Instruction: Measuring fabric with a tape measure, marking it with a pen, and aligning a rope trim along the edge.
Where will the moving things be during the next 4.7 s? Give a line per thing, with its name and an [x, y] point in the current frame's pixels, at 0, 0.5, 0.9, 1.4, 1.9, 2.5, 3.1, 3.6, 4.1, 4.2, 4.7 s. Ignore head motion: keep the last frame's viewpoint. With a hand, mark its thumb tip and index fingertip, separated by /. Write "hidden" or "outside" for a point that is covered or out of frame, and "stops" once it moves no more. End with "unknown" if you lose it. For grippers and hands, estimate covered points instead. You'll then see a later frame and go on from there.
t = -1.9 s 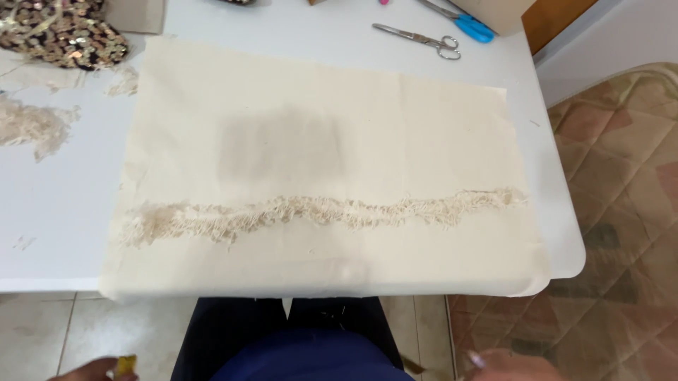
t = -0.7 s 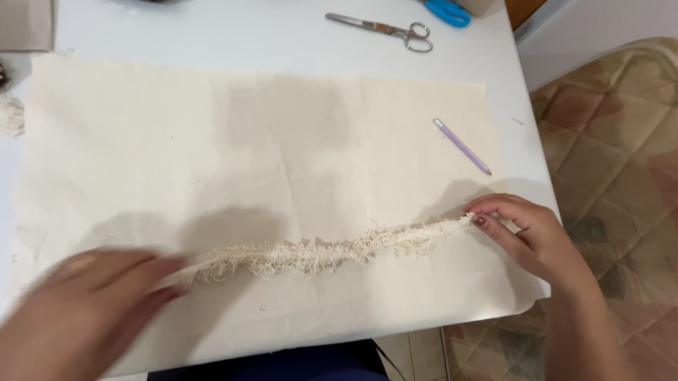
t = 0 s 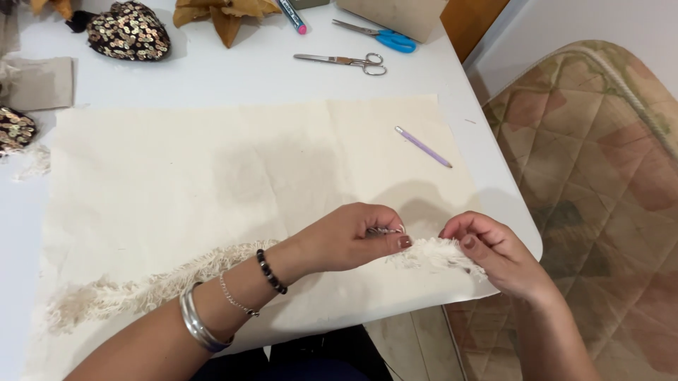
cream fringed trim: [238, 257] [239, 255] [352, 260] [305, 258] [280, 303] [268, 287] [217, 295] [226, 306] [229, 305] [229, 305] [239, 299]
left hand: [404, 242]/[396, 249] [379, 249]/[372, 259] [363, 260]/[356, 275] [276, 292]/[258, 295] [81, 351]/[117, 327] [34, 332]/[73, 306] [275, 281]/[290, 263] [282, 281]/[288, 278] [273, 289]/[279, 284] [273, 295]/[277, 292] [295, 308]/[282, 303]
right hand: [463, 234]/[446, 234] [464, 251]/[459, 240] [491, 238]/[487, 228] [537, 237]/[542, 228] [485, 268]/[486, 257] [433, 255]/[438, 244] [324, 285]/[318, 279] [328, 289]/[322, 281] [334, 285]/[318, 276] [333, 286]/[316, 274] [369, 287]/[368, 273]

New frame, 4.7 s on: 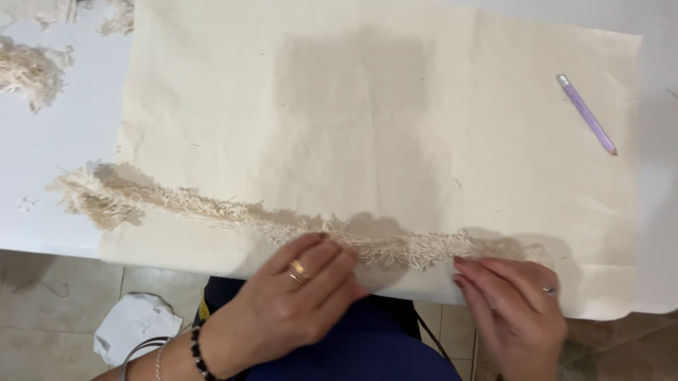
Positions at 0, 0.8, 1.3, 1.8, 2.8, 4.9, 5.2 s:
cream fringed trim: [297, 229] [299, 228] [285, 221] [279, 218] [282, 220] hidden [143, 190]
left hand: [371, 288]/[356, 275] [451, 277]/[464, 275] [526, 274]/[531, 255] [534, 258]/[522, 264] [547, 265]/[530, 268] unknown
right hand: [454, 278]/[462, 266] [556, 263]/[559, 246] [567, 270]/[565, 266] [589, 256]/[577, 243] [560, 261]/[580, 248] unknown

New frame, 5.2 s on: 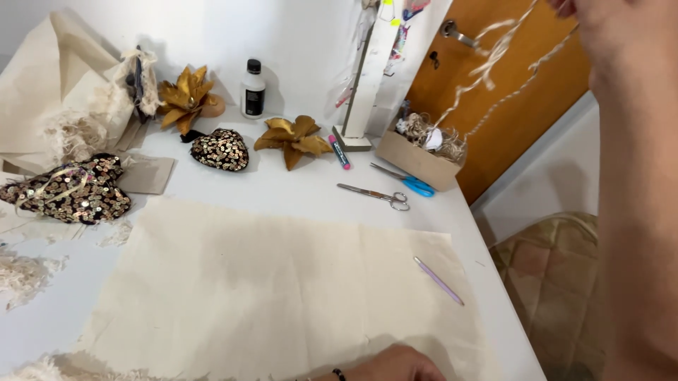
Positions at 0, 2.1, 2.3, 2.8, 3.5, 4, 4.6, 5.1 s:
cream fringed trim: [95, 373] outside stops
brown and white twisted cord: [498, 53] [370, 266] [396, 294] [350, 259] [305, 224] [285, 230] stops
ball of jute twine: [451, 146] [451, 146] [451, 146] [451, 146] [451, 146] [448, 151] [483, 110] [504, 208]
left hand: outside [277, 154]/[283, 163] [370, 269]/[384, 273] [288, 324]/[308, 344] [230, 118]/[226, 99] [199, 261]/[208, 224] [256, 267]/[268, 237] [452, 258]/[462, 222]
right hand: [563, 1]/[561, 20] outside outside/[501, 339] [581, 182]/[575, 184] [461, 137]/[449, 138] [453, 169]/[446, 159] [500, 107]/[495, 92] [506, 197]/[469, 185]

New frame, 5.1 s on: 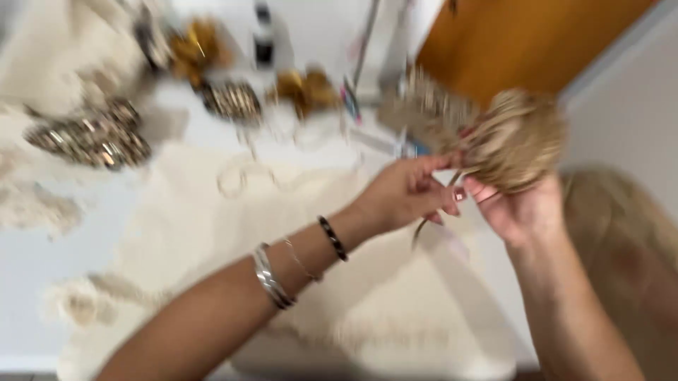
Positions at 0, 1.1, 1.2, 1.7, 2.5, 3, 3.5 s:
ball of jute twine: [515, 141] [474, 336] [472, 337] [471, 337] [516, 349] [523, 354] [470, 350]
left hand: [460, 197]/[472, 163] [375, 327]/[369, 330] [373, 325]/[365, 331] [358, 332]/[350, 337] [347, 335]/[354, 341] [362, 318]/[359, 331] [348, 335]/[355, 332]
right hand: [518, 138]/[481, 129] [503, 343]/[464, 319] [505, 344]/[462, 322] [501, 344]/[462, 321] [551, 341]/[494, 331] [554, 348]/[510, 343] [493, 347]/[445, 324]

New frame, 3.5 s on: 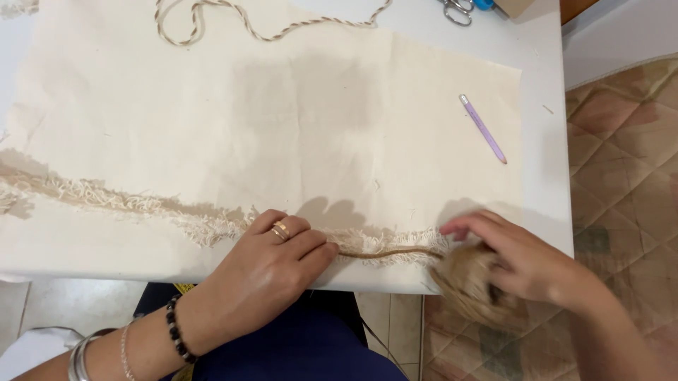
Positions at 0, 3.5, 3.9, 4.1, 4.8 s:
ball of jute twine: [475, 284] [200, 285] [174, 328] [148, 369] hidden
right hand: [499, 272]/[447, 239] [226, 289]/[206, 269] [232, 331]/[235, 279] outside/[302, 319] [453, 243]/[453, 229]

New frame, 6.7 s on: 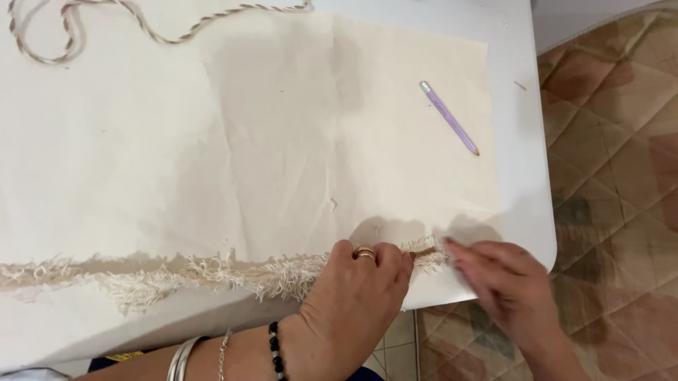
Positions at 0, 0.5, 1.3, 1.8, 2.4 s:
left hand: [381, 285]/[403, 251] [384, 283]/[394, 258] [349, 284]/[357, 282] [353, 288]/[367, 275] [358, 288]/[376, 261]
right hand: [465, 268]/[461, 250] [456, 268]/[444, 257] [468, 269]/[431, 259] [442, 281]/[407, 267] [444, 276]/[413, 261]

